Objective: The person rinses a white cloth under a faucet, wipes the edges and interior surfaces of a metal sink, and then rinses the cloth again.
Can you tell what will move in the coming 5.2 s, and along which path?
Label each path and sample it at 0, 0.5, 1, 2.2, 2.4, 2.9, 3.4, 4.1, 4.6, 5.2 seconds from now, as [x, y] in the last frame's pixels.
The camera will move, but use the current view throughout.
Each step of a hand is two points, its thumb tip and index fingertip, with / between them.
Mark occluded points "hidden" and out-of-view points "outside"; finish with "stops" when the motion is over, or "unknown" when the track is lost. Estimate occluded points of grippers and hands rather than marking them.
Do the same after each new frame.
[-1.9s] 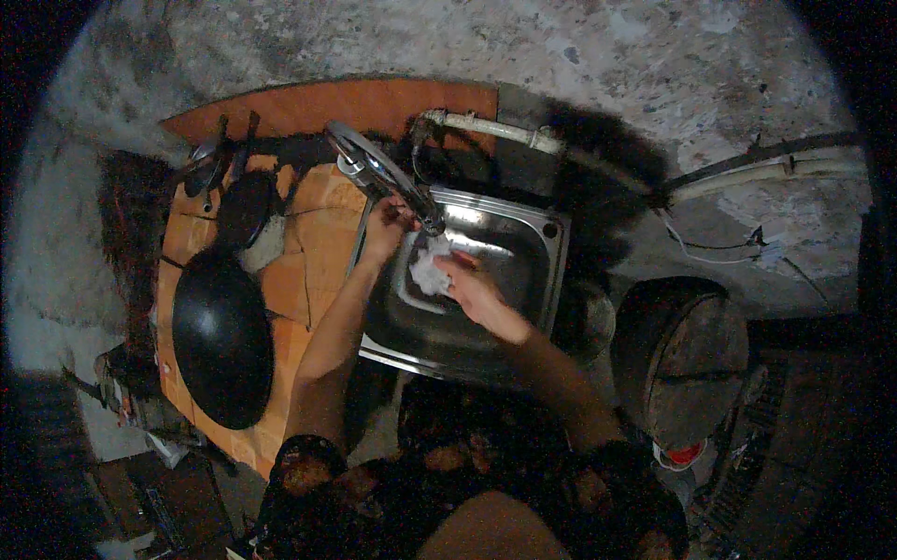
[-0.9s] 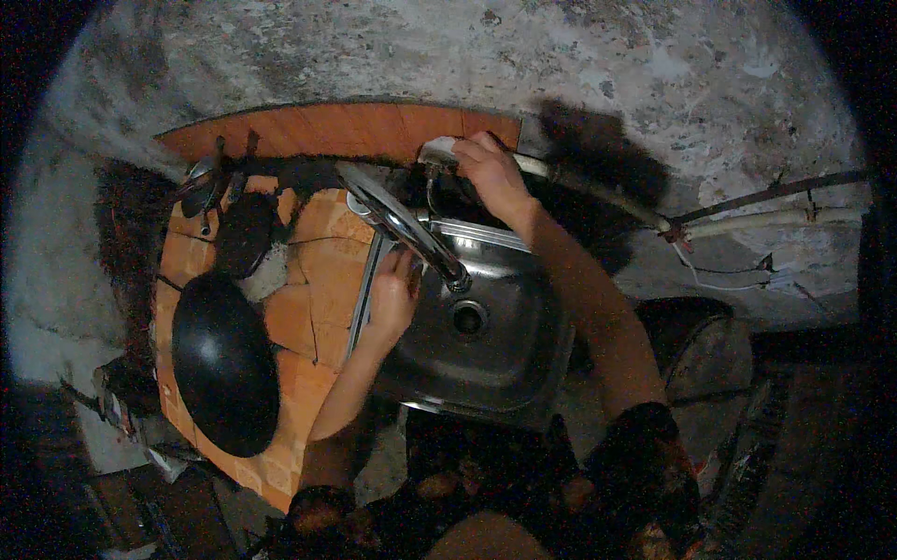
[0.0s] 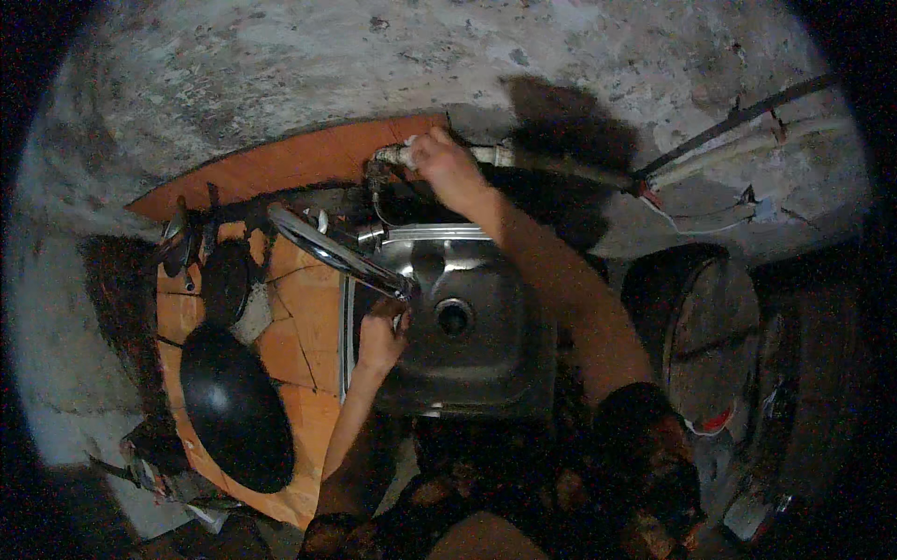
white cloth: [408, 154] [446, 148] [504, 150] [593, 204] [562, 151] [560, 153] [468, 144] [401, 148] [383, 158] [356, 171]
left hand: [403, 315]/[405, 307] [421, 317]/[423, 309] [429, 321]/[432, 313] [442, 328]/[442, 323] [453, 322]/[452, 317] [447, 332]/[448, 325] [411, 348]/[411, 341] [403, 343]/[403, 335] [399, 350]/[401, 339] [385, 363]/[386, 351]
right hand: [424, 165]/[420, 158] [455, 157]/[452, 147] [515, 163]/[506, 150] [604, 177]/[603, 168] [569, 168]/[566, 157] [563, 167]/[560, 157] [469, 155]/[467, 144] [412, 158]/[405, 151] [391, 161]/[387, 155] [365, 178]/[358, 170]

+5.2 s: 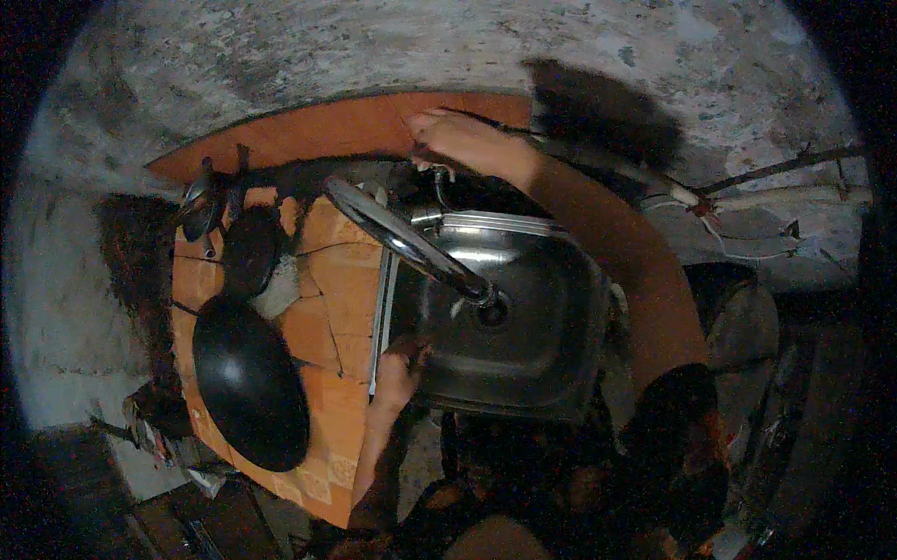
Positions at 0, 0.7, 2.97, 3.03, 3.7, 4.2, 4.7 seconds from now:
white cloth: [418, 144] [444, 129] [465, 129] [450, 131] [446, 174] [429, 162] hidden
left hand: [422, 354]/[426, 341] [424, 350]/[428, 340] [433, 349]/[436, 337] [434, 351]/[438, 339] [435, 352]/[437, 342] [444, 353]/[445, 344] [452, 356]/[452, 348]
right hand: [428, 154]/[419, 144] [462, 144]/[454, 135] [495, 139]/[490, 129] [483, 134]/[478, 123] [450, 169]/[445, 168] [443, 166]/[440, 160] [435, 194]/[427, 187]

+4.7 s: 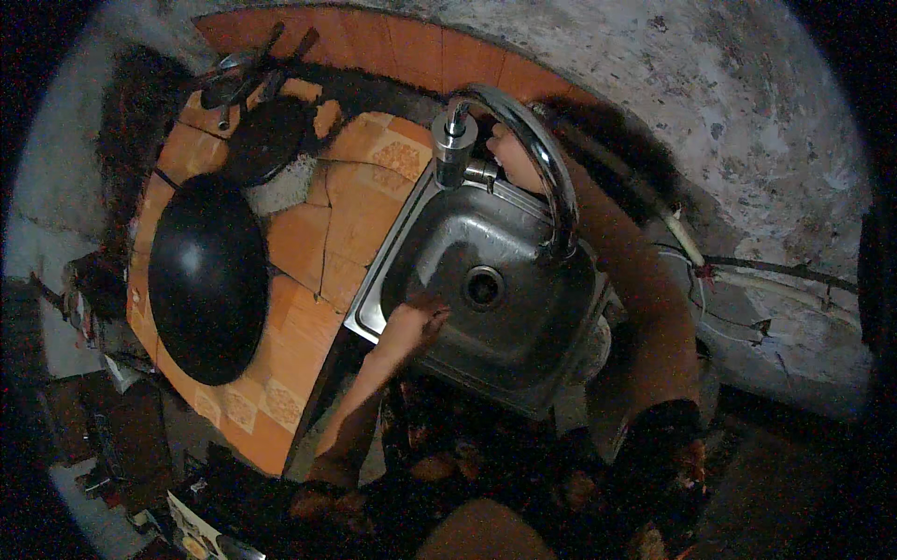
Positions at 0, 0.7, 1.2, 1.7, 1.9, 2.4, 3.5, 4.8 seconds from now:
white cloth: hidden hidden [494, 190] [510, 193] [484, 202] [505, 259] [501, 286] [495, 271]
chrome faucet lever: [492, 174] [492, 174] [492, 174] [492, 174] [492, 174] hidden [484, 190] [488, 196]
left hand: [439, 316]/[440, 308] [437, 311]/[439, 305] [436, 315]/[438, 308] [442, 311]/[446, 305] [442, 315]/[444, 308] [486, 268]/[486, 263] [490, 265]/[497, 266] [491, 253]/[496, 252]
right hand: [494, 154]/[487, 145] [529, 195]/[519, 186] [491, 217]/[494, 190] [494, 224]/[497, 195] [466, 213]/[462, 191] [511, 255]/[513, 249] [482, 180]/[461, 184] [508, 249]/[495, 254]

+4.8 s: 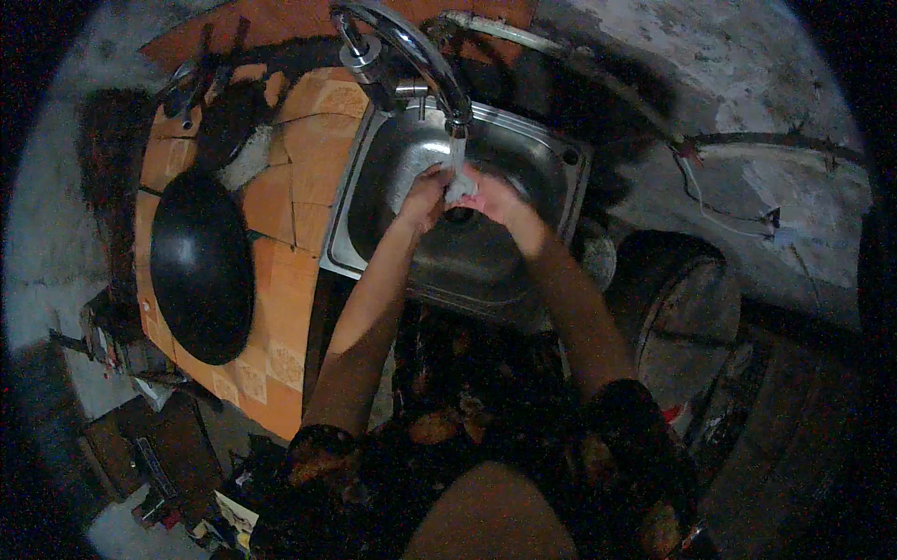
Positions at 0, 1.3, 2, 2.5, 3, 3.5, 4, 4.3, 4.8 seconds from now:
white cloth: [460, 188] hidden [357, 165] [384, 191] [402, 239] [403, 222] [404, 232] [444, 159] [477, 160]
left hand: [450, 169]/[457, 168] [386, 208]/[386, 207] [316, 244]/[318, 225] [354, 283]/[349, 264] [358, 280]/[355, 266] [355, 285]/[352, 271] stops
right hand: [468, 163]/[459, 172] [521, 152]/[516, 148] [356, 185]/[357, 175] [388, 184]/[388, 185] [409, 245]/[399, 234] [414, 241]/[401, 227] [407, 242]/[402, 238] [433, 172]/[427, 164] [469, 148]/[461, 137]

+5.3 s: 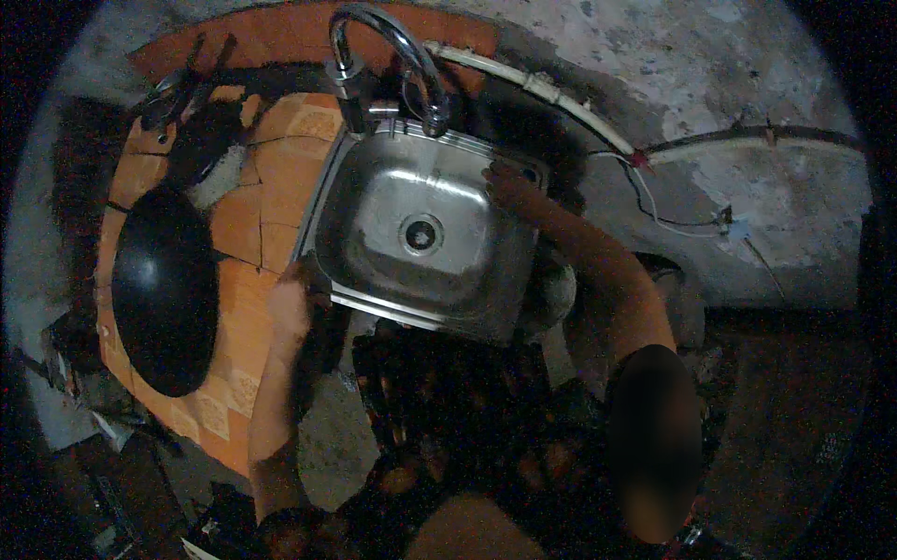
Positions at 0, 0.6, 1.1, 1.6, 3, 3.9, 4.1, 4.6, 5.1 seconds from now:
white cloth: [491, 176] [384, 185] [446, 154] [464, 182] hidden hidden [384, 252] [392, 179] [401, 172]
left hand: [320, 298]/[316, 283] [333, 307]/[331, 290] [341, 305]/[337, 289] [332, 284]/[333, 272] [325, 285]/[326, 269] [338, 291]/[336, 271] stops
right hand: [495, 184]/[490, 169] [395, 196]/[391, 191] [462, 176]/[462, 173] [476, 192]/[475, 190] [469, 204]/[473, 208] [416, 180]/[415, 177] [391, 253]/[389, 251] [392, 187]/[392, 178] [475, 195]/[476, 184]

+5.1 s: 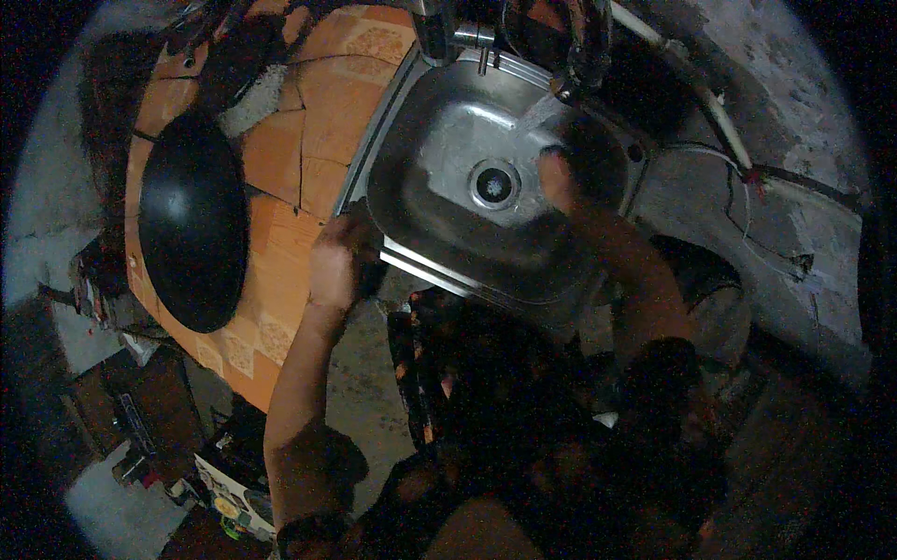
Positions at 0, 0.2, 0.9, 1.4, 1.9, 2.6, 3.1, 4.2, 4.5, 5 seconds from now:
white cloth: [463, 118] [467, 116] [481, 194] [490, 255] [405, 242] hidden hidden [521, 223] [466, 126] [543, 159]
left hand: [369, 250]/[369, 231] [363, 248]/[366, 233] [366, 250]/[365, 232] [359, 252]/[356, 229] [364, 254]/[365, 237] [367, 248]/[369, 232] [357, 264]/[356, 246] [360, 255]/[361, 231] stops
right hand: [541, 159]/[545, 147] [474, 128]/[481, 115] [500, 217]/[500, 211] [493, 259]/[492, 257] [418, 264]/[407, 260] [494, 241]/[491, 231] [531, 283]/[530, 279] [514, 214]/[515, 210] [466, 140]/[465, 130] [539, 167]/[538, 160]

